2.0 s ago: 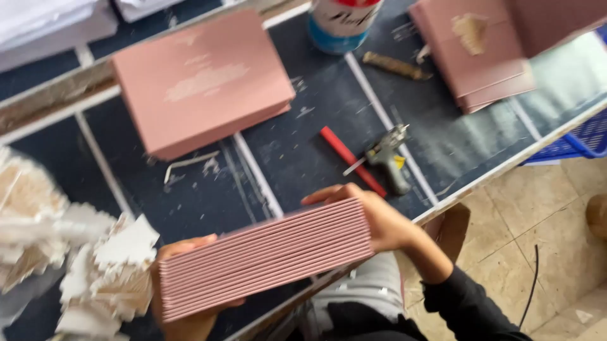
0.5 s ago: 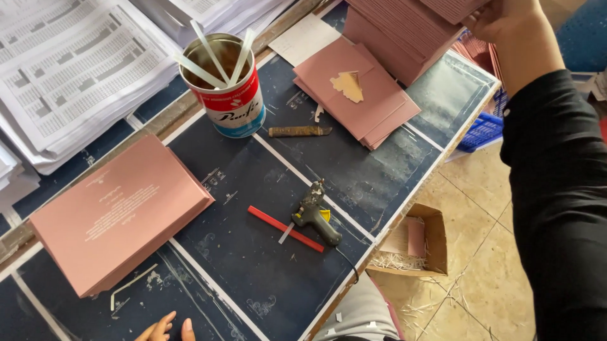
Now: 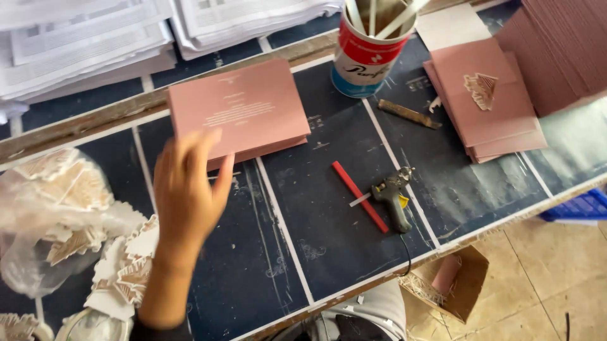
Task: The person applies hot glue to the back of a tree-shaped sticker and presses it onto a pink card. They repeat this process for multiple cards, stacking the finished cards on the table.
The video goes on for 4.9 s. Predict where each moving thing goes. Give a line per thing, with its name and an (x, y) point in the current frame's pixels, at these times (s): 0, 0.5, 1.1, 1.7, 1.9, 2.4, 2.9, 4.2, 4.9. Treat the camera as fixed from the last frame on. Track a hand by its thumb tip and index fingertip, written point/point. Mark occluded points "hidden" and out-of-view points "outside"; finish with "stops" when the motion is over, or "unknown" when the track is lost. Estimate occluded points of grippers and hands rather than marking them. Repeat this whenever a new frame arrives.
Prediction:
hot glue gun: (393, 195) (393, 195) (393, 195) (387, 193) (391, 191) (415, 217) (359, 244) (315, 283) (321, 290)
pink folded card: (239, 110) (235, 119) (225, 121) (223, 119) (269, 245) (276, 252) stops
gold and white die-cut sticker: hidden hidden hidden hidden (121, 260) (140, 253) (199, 271) (255, 277) (244, 263)
left hand: (229, 151)/(217, 134) (230, 134)/(195, 83) (210, 112)/(191, 96) (173, 154)/(188, 185) (265, 268)/(264, 262) (175, 256)/(142, 243) (201, 273)/(200, 260) (268, 285)/(266, 276) (251, 276)/(251, 268)

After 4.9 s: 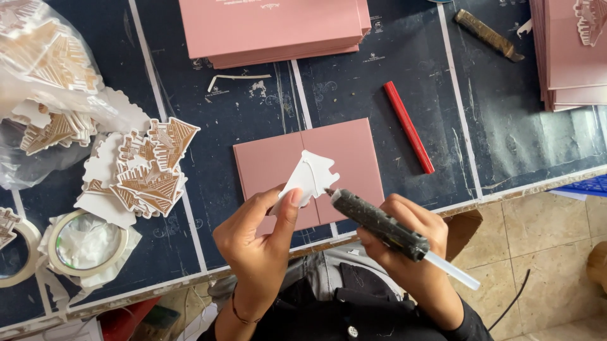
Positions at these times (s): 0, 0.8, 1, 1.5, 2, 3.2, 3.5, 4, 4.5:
hot glue gun: (379, 224) (379, 220) (398, 197) (440, 133) stops
gold and white die-cut sticker: (309, 178) (309, 177) (305, 174) (298, 167) (320, 158) (318, 173) (313, 180) stops
left hand: (295, 197)/(291, 188) (294, 195)/(291, 187) (289, 191)/(288, 186) (286, 187)/(280, 178) (304, 186)/(303, 182) (288, 190)/(283, 194) (295, 195)/(283, 203) stops
right hand: (359, 225)/(385, 235) (361, 218)/(394, 235) (388, 200)/(405, 207) (416, 150)/(452, 128) (345, 167)/(341, 170) (342, 179)/(345, 171) (334, 183)/(336, 176) stops

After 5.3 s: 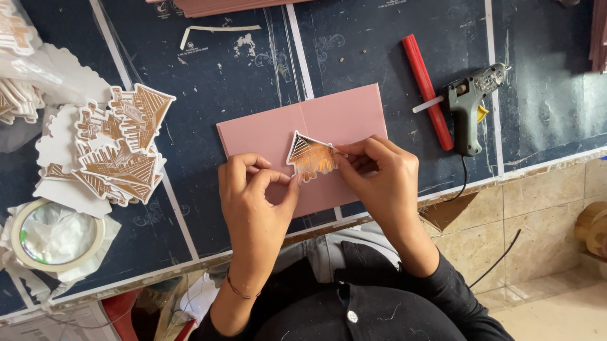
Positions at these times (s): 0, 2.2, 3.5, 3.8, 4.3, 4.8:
hot glue gun: (469, 100) (466, 101) (388, 210) (391, 220) (384, 225) (395, 220)
gold and white die-cut sticker: (142, 112) hidden (283, 169) (303, 187) (297, 180) (293, 176)
right hand: (337, 157)/(342, 150) (452, 126)/(482, 104) (375, 227)/(370, 207) (371, 227)/(381, 217) (366, 239)/(380, 216) (374, 229)/(389, 213)

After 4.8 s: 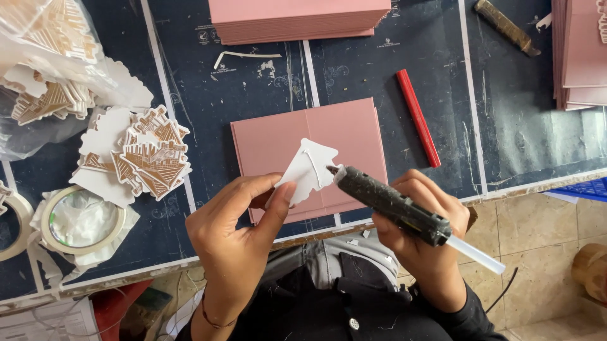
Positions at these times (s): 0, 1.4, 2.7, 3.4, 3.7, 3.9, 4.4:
hot glue gun: (392, 206) (453, 126) stops
gold and white die-cut sticker: (307, 170) (295, 157) (318, 159) stops
left hand: (288, 186)/(283, 184) (279, 174)/(274, 175) (302, 170)/(290, 179) (302, 172)/(289, 184) stops
right hand: (374, 213)/(387, 208) (441, 141)/(473, 126) (343, 160)/(347, 154) (341, 162)/(345, 155) stops

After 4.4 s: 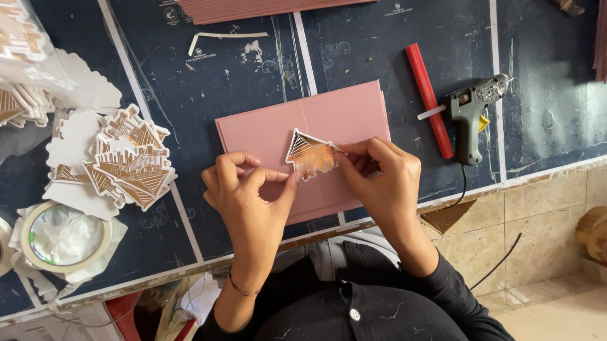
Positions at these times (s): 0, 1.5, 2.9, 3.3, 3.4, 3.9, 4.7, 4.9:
pink folded card: hidden hidden hidden hidden hidden outside (327, 176) (317, 166)
right hand: (338, 157)/(345, 151) (493, 137)/(506, 133) (484, 148)/(489, 146) (485, 149)/(491, 143) (485, 150)/(493, 143) (483, 141)/(490, 134) (460, 132)/(486, 114) (473, 129)/(494, 117)

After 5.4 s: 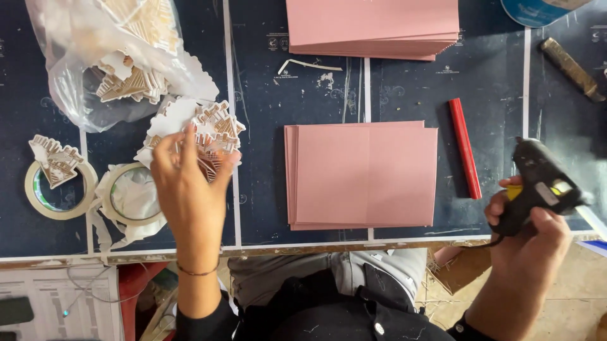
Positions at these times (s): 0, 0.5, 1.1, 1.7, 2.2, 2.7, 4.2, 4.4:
hot glue gun: (539, 185) (489, 202) (466, 218) (441, 221) (434, 211) (422, 219) (506, 153) (503, 153)
gold and white die-cut sticker: (209, 159) (209, 167) (284, 157) (295, 156) (360, 184) (357, 174) (359, 161) (358, 159)
left hand: (234, 154)/(189, 126) (180, 157)/(171, 157) (259, 168)/(250, 157) (268, 173)/(265, 166) (341, 200)/(335, 196) (330, 193)/(324, 187) (335, 172)/(332, 165) (337, 169)/(333, 161)
right hand: (535, 215)/(512, 188) (490, 228)/(458, 199) (459, 236)/(428, 213) (426, 235)/(408, 221) (412, 216)/(416, 215) (402, 220)/(418, 228) (485, 167)/(512, 164) (473, 164)/(517, 154)

